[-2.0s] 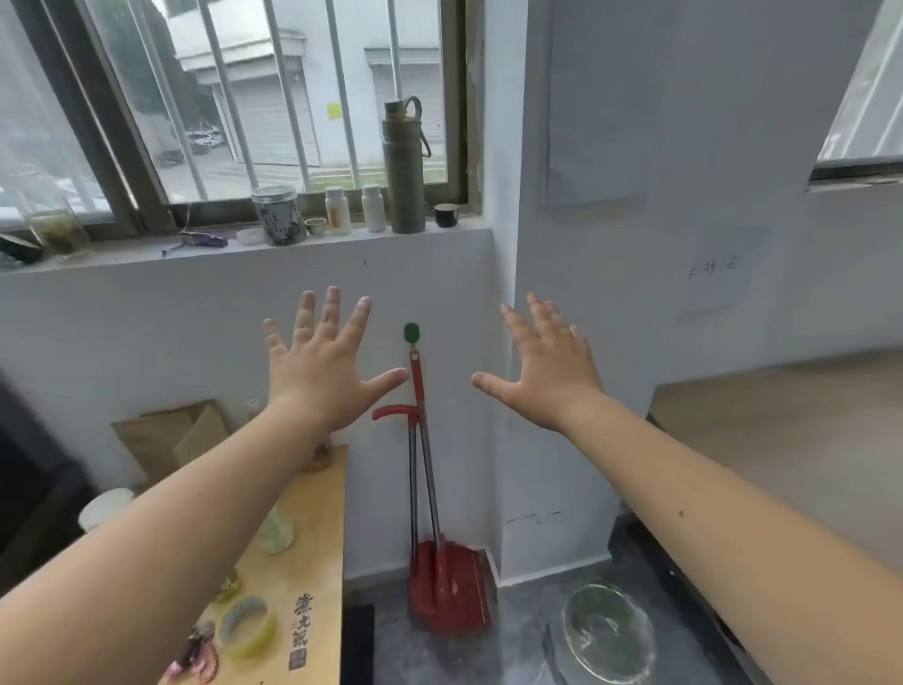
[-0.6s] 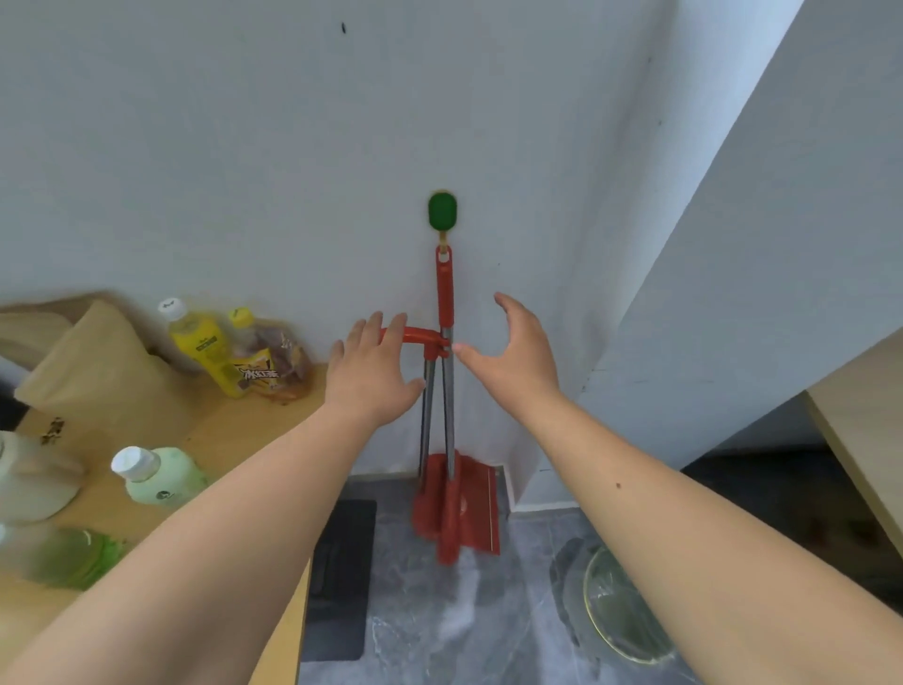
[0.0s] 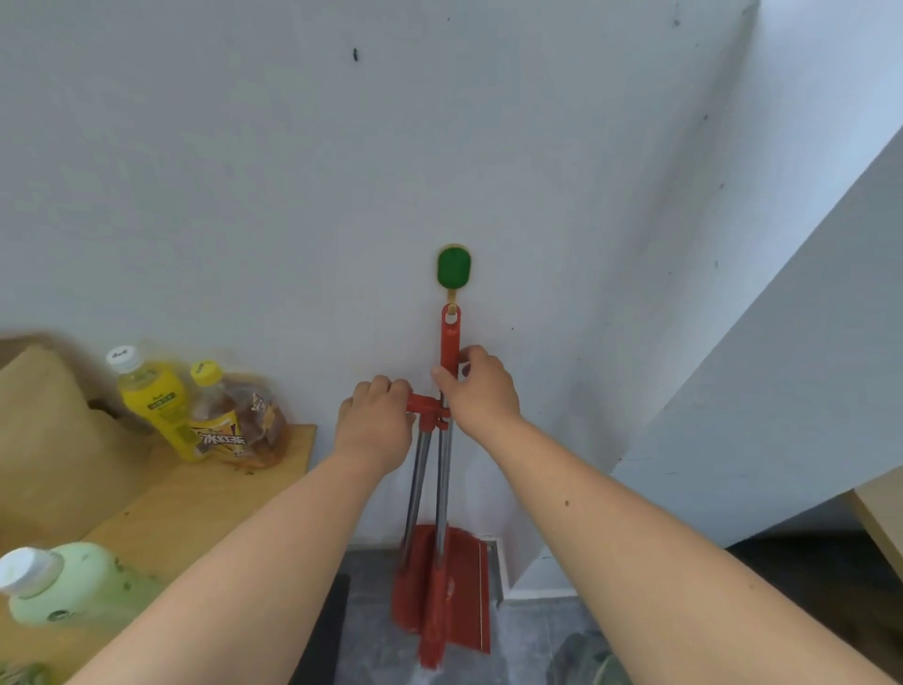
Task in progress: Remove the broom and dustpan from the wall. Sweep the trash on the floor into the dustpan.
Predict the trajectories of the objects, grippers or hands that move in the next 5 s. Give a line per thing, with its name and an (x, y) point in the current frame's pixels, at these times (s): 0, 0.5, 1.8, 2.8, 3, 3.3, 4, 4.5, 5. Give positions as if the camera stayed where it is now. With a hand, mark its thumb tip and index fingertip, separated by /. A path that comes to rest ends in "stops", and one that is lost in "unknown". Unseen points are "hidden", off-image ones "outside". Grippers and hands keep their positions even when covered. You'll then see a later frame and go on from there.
red long-handled broom: (443, 487) (445, 484) (537, 592) outside outside outside outside outside outside
red long-handled dustpan: (423, 565) (421, 563) outside outside outside outside outside outside outside
left hand: (408, 411)/(404, 393) (394, 408)/(402, 394) outside unknown
right hand: (435, 363)/(453, 358) (440, 353)/(443, 365) (644, 565)/(638, 586) outside unknown

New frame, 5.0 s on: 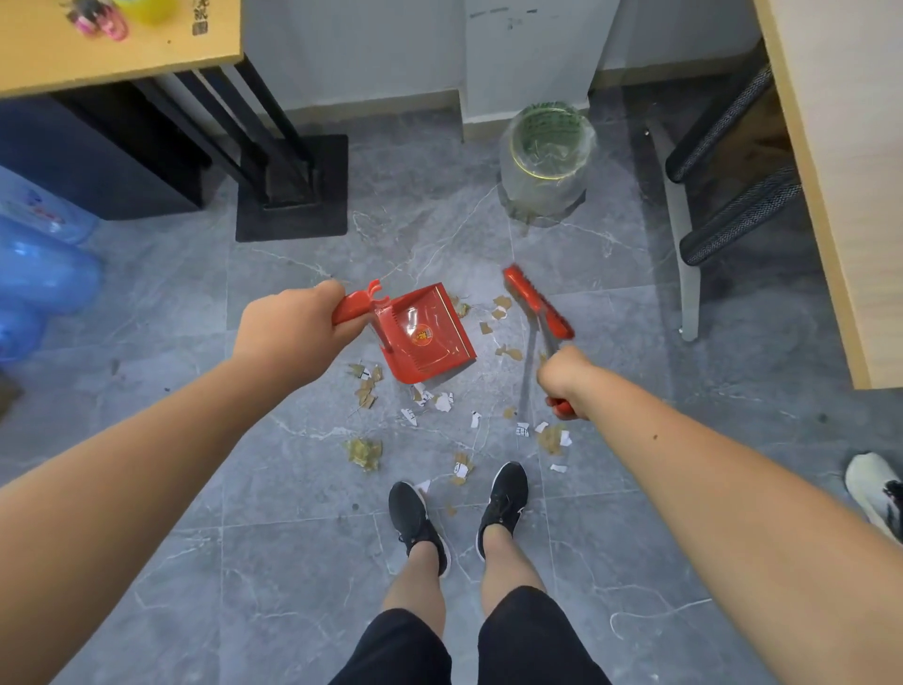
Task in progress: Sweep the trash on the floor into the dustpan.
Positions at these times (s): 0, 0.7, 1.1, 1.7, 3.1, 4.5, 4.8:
red long-handled broom: (547, 333) (439, 402) (400, 421) (416, 313) (329, 368) (347, 498) (349, 517)
red long-handled dustpan: (413, 332) (292, 392) (279, 411) (245, 399) (178, 447) (112, 618) outside
pile of paper and cardboard scraps: (454, 403) (387, 410) (372, 438) (359, 426) (310, 444) (346, 541) (375, 575)
left hand: (369, 306)/(323, 323) (251, 359)/(206, 385) (238, 389)/(181, 412) (209, 377)/(159, 407) (133, 456)/(69, 500) (34, 670)/outside outside
right hand: (560, 380)/(554, 367) (474, 458)/(459, 450) (438, 457)/(430, 452) (442, 352)/(441, 342) (373, 408)/(377, 405) (409, 495)/(409, 500) (420, 513)/(416, 520)

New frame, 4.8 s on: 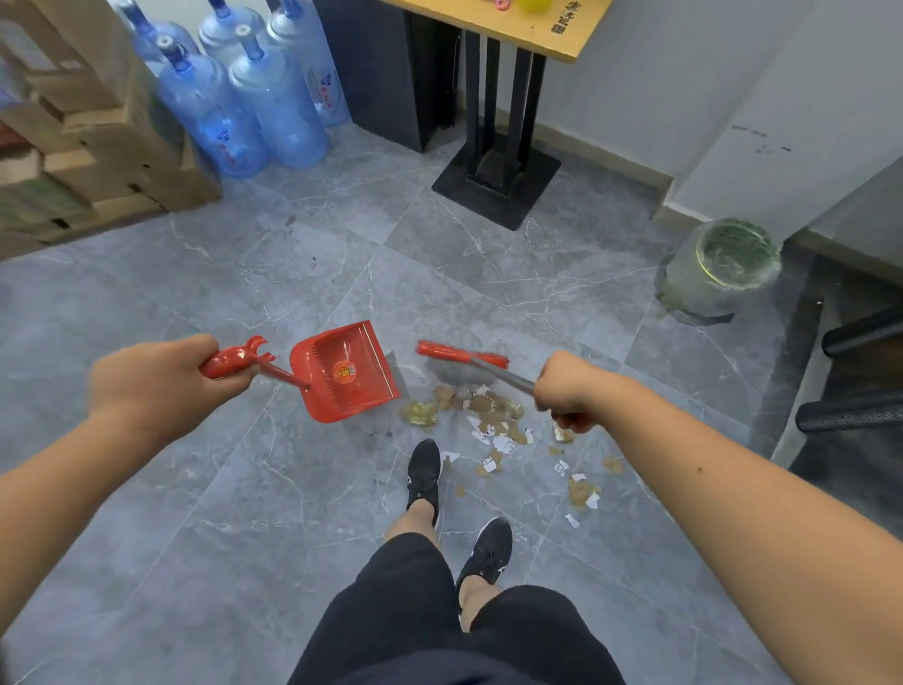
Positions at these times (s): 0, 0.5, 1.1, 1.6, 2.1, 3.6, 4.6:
red long-handled broom: (501, 373) (403, 393) (358, 446) (428, 460) (463, 496) (500, 501) (497, 526)
red long-handled dustpan: (333, 371) (278, 442) (186, 444) (218, 451) (296, 494) (296, 494) (310, 483)
pile of paper and cardboard scraps: (492, 424) (435, 446) (388, 428) (428, 440) (459, 469) (483, 468) (481, 467)
left hand: (254, 367)/(197, 389) (168, 428)/(98, 460) (101, 438)/(33, 468) (144, 446)/(75, 471) (234, 482)/(168, 501) (223, 472)/(156, 496) (247, 459)/(180, 475)
right hand: (554, 402)/(549, 405) (448, 426)/(445, 424) (398, 471)/(396, 474) (476, 484)/(471, 488) (514, 533)/(512, 535) (552, 548)/(550, 548) (559, 559)/(564, 561)

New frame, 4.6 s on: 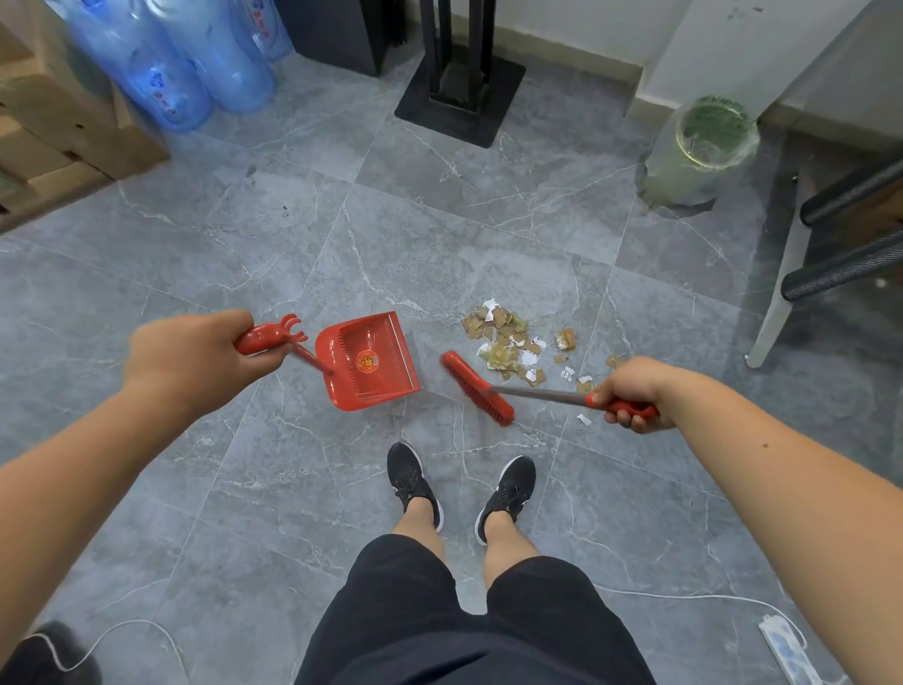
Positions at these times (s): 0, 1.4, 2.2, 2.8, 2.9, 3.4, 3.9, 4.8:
red long-handled broom: (533, 394) (755, 374) (629, 375) (584, 335) (592, 346) (550, 333) (527, 282) (543, 246)
red long-handled dustpan: (356, 362) (671, 291) (627, 285) (524, 213) (516, 209) (465, 219) (421, 210) (406, 261)
pile of paper and cardboard scraps: (509, 345) (664, 359) (634, 332) (555, 296) (549, 296) (529, 277) (493, 239) (490, 249)
left hand: (289, 345)/(228, 363) (634, 246)/(593, 231) (597, 236)/(559, 207) (483, 177)/(441, 150) (469, 171)/(428, 147) (416, 185)/(373, 158) (371, 190)/(325, 175) (354, 249)/(314, 254)
right hand: (598, 408)/(601, 413) (779, 436)/(779, 435) (603, 417)/(601, 404) (555, 403)/(547, 392) (560, 407)/(553, 398) (523, 372)/(517, 360) (516, 331)/(510, 323) (551, 293)/(548, 293)

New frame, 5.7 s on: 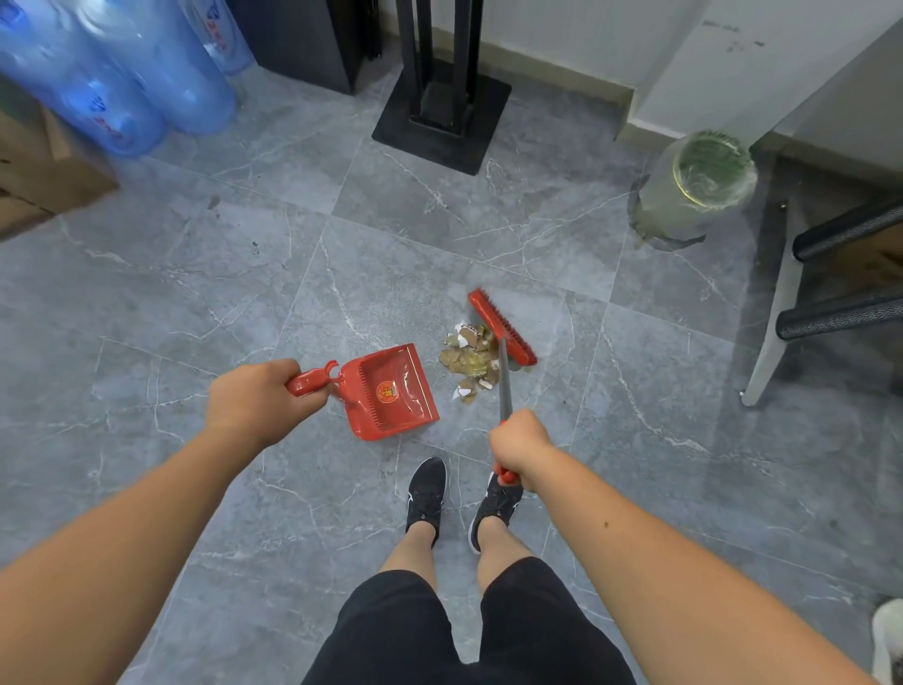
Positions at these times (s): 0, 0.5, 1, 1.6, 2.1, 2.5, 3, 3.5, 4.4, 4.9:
red long-handled broom: (504, 374) (472, 399) (449, 410) (449, 411) (472, 399) (508, 406) (438, 421) (418, 423) (445, 395) (390, 403)
red long-handled dustpan: (378, 391) (369, 394) (375, 385) (373, 387) (362, 395) (369, 391) (364, 391) (354, 389) (328, 387) (323, 387)
pile of paper and cardboard scraps: (471, 357) (439, 373) (414, 380) (402, 389) (397, 395) (404, 390) (398, 389) (375, 394) (357, 390) (346, 390)
left hand: (328, 381)/(289, 401) (326, 367)/(286, 385) (351, 366)/(317, 381) (340, 360)/(305, 380) (328, 366)/(305, 380) (330, 368)/(312, 377) (325, 368)/(308, 379) (324, 363)/(302, 376) (283, 361)/(263, 371) (264, 365)/(238, 376)
right hand: (508, 443)/(501, 432) (478, 475)/(476, 479) (469, 487)/(463, 477) (488, 483)/(479, 478) (512, 483)/(502, 475) (519, 475)/(508, 468) (438, 486)/(431, 477) (454, 497)/(447, 488) (457, 462)/(451, 455) (419, 473)/(412, 463)

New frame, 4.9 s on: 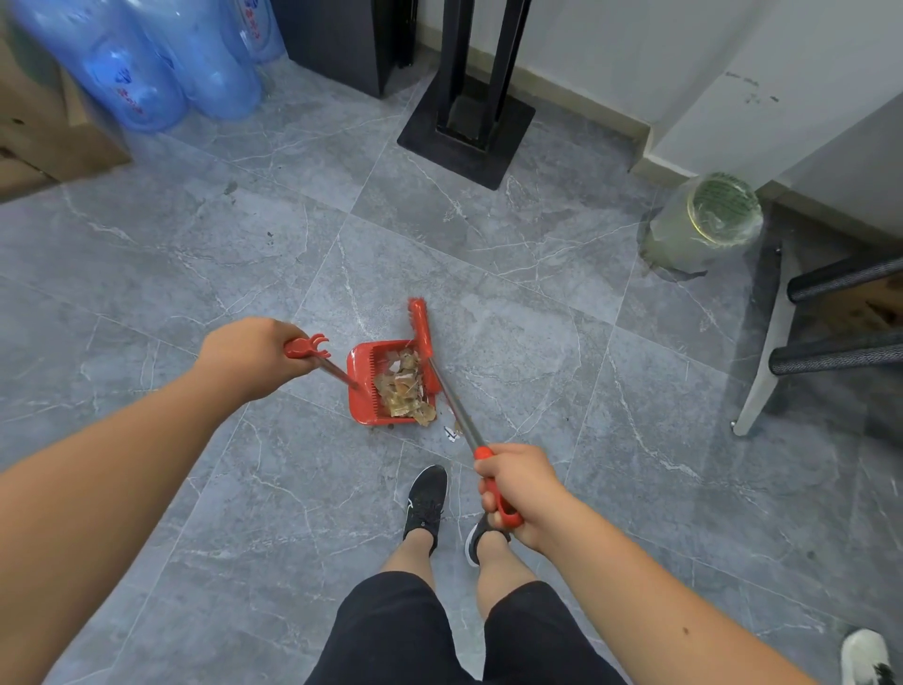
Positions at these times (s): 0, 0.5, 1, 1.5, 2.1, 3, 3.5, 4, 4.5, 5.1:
red long-handled broom: (453, 403) (472, 388) (400, 407) (416, 388) (489, 437) (418, 396) (438, 408) (419, 425) (414, 435) (439, 425)
red long-handled dustpan: (381, 381) (347, 387) (338, 389) (332, 391) (345, 398) (351, 399) (349, 399) (353, 401) stops
pile of paper and cardboard scraps: (404, 387) (373, 392) (363, 395) (353, 397) (366, 406) (374, 403) (371, 400) (368, 402) stops
left hand: (325, 354)/(298, 363) (282, 366)/(257, 374) (276, 362)/(255, 369) (272, 369)/(252, 376) (267, 379)/(253, 377) (280, 372)/(259, 377) (276, 382)/(261, 387) (276, 381)/(253, 390) (278, 383)/(257, 392) (280, 386)/(262, 393)
right hand: (480, 475)/(474, 464) (493, 457)/(485, 452) (435, 470)/(427, 464) (449, 454)/(441, 446) (494, 504)/(488, 498) (421, 469)/(414, 461) (455, 476)/(445, 471) (448, 515)/(442, 507) (436, 510)/(428, 504) (458, 508)/(445, 501)

